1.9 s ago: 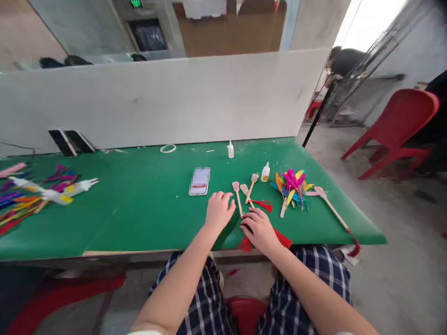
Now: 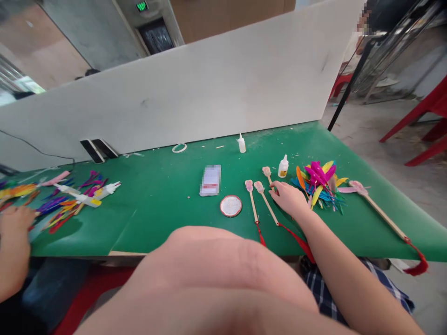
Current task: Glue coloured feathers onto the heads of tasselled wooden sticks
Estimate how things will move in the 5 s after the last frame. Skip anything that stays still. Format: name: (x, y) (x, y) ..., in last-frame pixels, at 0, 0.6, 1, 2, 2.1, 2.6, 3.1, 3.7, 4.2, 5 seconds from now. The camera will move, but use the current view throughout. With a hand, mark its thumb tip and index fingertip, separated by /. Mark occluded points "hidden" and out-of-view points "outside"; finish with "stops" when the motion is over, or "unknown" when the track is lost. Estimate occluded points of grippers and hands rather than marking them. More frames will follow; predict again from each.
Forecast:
right hand: (272, 190)/(272, 188) (272, 190)/(272, 188) (273, 193)/(269, 189) (274, 193)/(274, 188) (274, 190)/(275, 188) (264, 199)/(272, 204) (266, 199)/(272, 203) (291, 169)/(294, 162) (281, 170)/(284, 168) (283, 174)/(285, 166)

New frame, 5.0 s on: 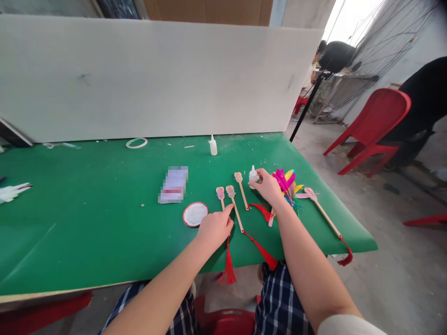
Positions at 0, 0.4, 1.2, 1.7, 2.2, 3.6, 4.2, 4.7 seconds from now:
pile of coloured feathers: (287, 186) (277, 191) (281, 188) (288, 190) (285, 189) (289, 196) (291, 195) (287, 191)
left hand: (227, 219)/(233, 205) (225, 213)/(227, 197) (257, 218)/(257, 204) (274, 216)/(275, 207) (269, 215)/(269, 211) (274, 208)/(275, 197) (278, 207)/(276, 203) (271, 215)/(276, 207)
right hand: (251, 182)/(254, 174) (270, 177)/(272, 172) (283, 183)/(285, 177) (288, 181)/(293, 174) (288, 188)/(289, 170) (295, 194)/(287, 178) (295, 185)/(290, 181) (282, 196)/(289, 197)

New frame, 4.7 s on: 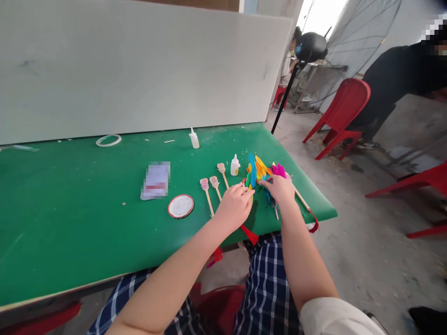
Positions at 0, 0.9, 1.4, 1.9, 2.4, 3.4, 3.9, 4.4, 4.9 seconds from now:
golden yellow feather: hidden hidden hidden hidden hidden (217, 190) (210, 188) (201, 200) (202, 202)
pale yellow feather: hidden hidden hidden (262, 167) (260, 170) (238, 186) (249, 177) (245, 179) (245, 179)
left hand: (250, 198)/(255, 191) (243, 210)/(250, 204) (242, 210)/(248, 204) (240, 208)/(246, 202) (239, 207)/(243, 201) (223, 184)/(229, 187) (212, 180)/(220, 186) (206, 190)/(213, 197) (206, 193)/(213, 201)
right hand: (261, 181)/(267, 182) (257, 179)/(259, 180) (260, 178)/(262, 181) (262, 176)/(266, 168) (267, 177)/(268, 173) (255, 201)/(248, 196) (260, 190)/(255, 187) (250, 209)/(248, 204) (263, 187)/(264, 182)

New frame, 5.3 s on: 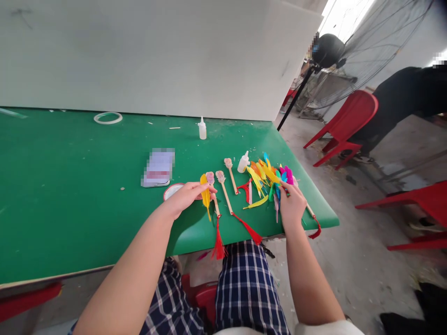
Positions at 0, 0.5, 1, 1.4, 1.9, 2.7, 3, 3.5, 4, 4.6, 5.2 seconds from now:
wooden stick with red tassel: (226, 194) (226, 194) (226, 194) (226, 194) (226, 194) (229, 173) (226, 172) (237, 166) (232, 180) (225, 184) (217, 192)
wooden stick with red tassel: (232, 176) (232, 176) (232, 176) (232, 176) (232, 175) (227, 168) (228, 169) (240, 165) (237, 177) (216, 171) (218, 180)
golden yellow feather: (205, 193) (204, 192) (204, 189) (202, 186) (198, 184) (200, 184) (200, 184) (188, 177) (199, 187) (208, 197) (204, 195)
pile of coloured feathers: (271, 178) (272, 179) (269, 168) (267, 167) (264, 163) stops
left hand: (211, 185)/(217, 191) (210, 182)/(215, 189) (209, 181)/(215, 187) (206, 176)/(213, 183) (203, 173)/(210, 180) (205, 174)/(212, 181) (205, 174)/(212, 181) (190, 165)/(198, 172) (202, 174)/(212, 184) (213, 192)/(227, 184) (210, 185)/(219, 186)
right hand: (283, 187)/(280, 182) (257, 204)/(267, 187) (256, 185)/(259, 174) (257, 185)/(265, 173) (238, 186)/(244, 189) (233, 185)/(234, 178) (234, 181)/(237, 184) (241, 178)/(240, 181) (239, 194)/(235, 190) (232, 199)/(231, 180) (224, 198)/(225, 188)

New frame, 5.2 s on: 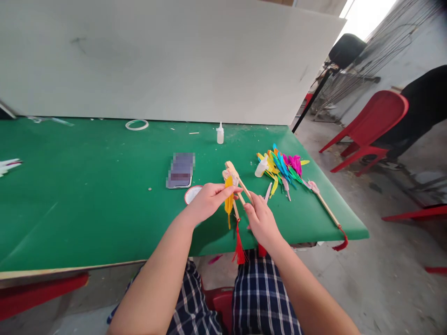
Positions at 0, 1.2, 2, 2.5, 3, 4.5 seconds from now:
wooden stick with red tassel: (235, 209) (238, 194) (253, 211) (238, 195) stops
wooden stick with red tassel: (240, 195) (333, 193) (322, 194) stops
wooden stick with red tassel: (241, 183) (337, 191) outside (336, 195) hidden (328, 198)
white glue bottle with yellow label: (261, 167) (261, 167) (261, 167) (261, 167) (261, 167) (243, 171)
golden yellow feather: (228, 197) (231, 191) (240, 193) (231, 189) (226, 187) (192, 166)
left hand: (235, 187)/(242, 189) (238, 179)/(239, 184) (244, 177)/(262, 181) (239, 179)/(239, 183) (234, 173)/(238, 177) (200, 162)/(201, 160)
right hand: (247, 202)/(246, 191) (334, 201)/(341, 209) outside/(422, 217) (339, 202)/(339, 208) (301, 180)/(298, 175) (241, 174)/(235, 164)

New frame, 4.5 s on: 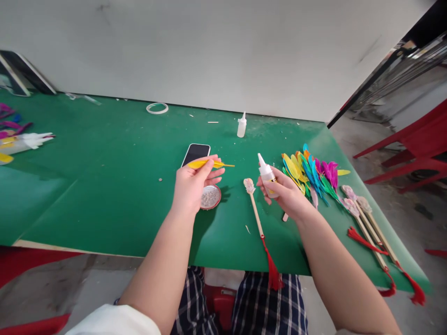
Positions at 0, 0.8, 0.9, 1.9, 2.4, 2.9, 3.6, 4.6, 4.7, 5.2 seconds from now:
white glue bottle with yellow label: (267, 178) (210, 208) (206, 205) (240, 148) (262, 163) (274, 167) (272, 177) (271, 174) (267, 179) (260, 184)
round red-rimmed lid: (210, 197) (200, 196) (199, 195) (223, 159) stops
golden yellow feather: (206, 164) (104, 158) (99, 158) (178, 157) (241, 194) (243, 202) (240, 201) (243, 206) (239, 204) (236, 200)
left hand: (216, 160)/(217, 157) (103, 150)/(119, 145) (97, 150)/(115, 144) (180, 157)/(181, 136) (237, 189)/(253, 187) (240, 195)/(253, 198) (237, 194)/(248, 196) (240, 198)/(252, 200) (239, 197)/(250, 198) (236, 194)/(246, 194)
right hand: (264, 182)/(258, 167) (209, 215)/(211, 204) (204, 214)/(206, 203) (228, 156)/(231, 151) (269, 165)/(266, 162) (271, 165)/(276, 163) (260, 172)/(267, 172) (266, 167)/(271, 167) (268, 165)/(272, 163) (255, 177)/(255, 168)

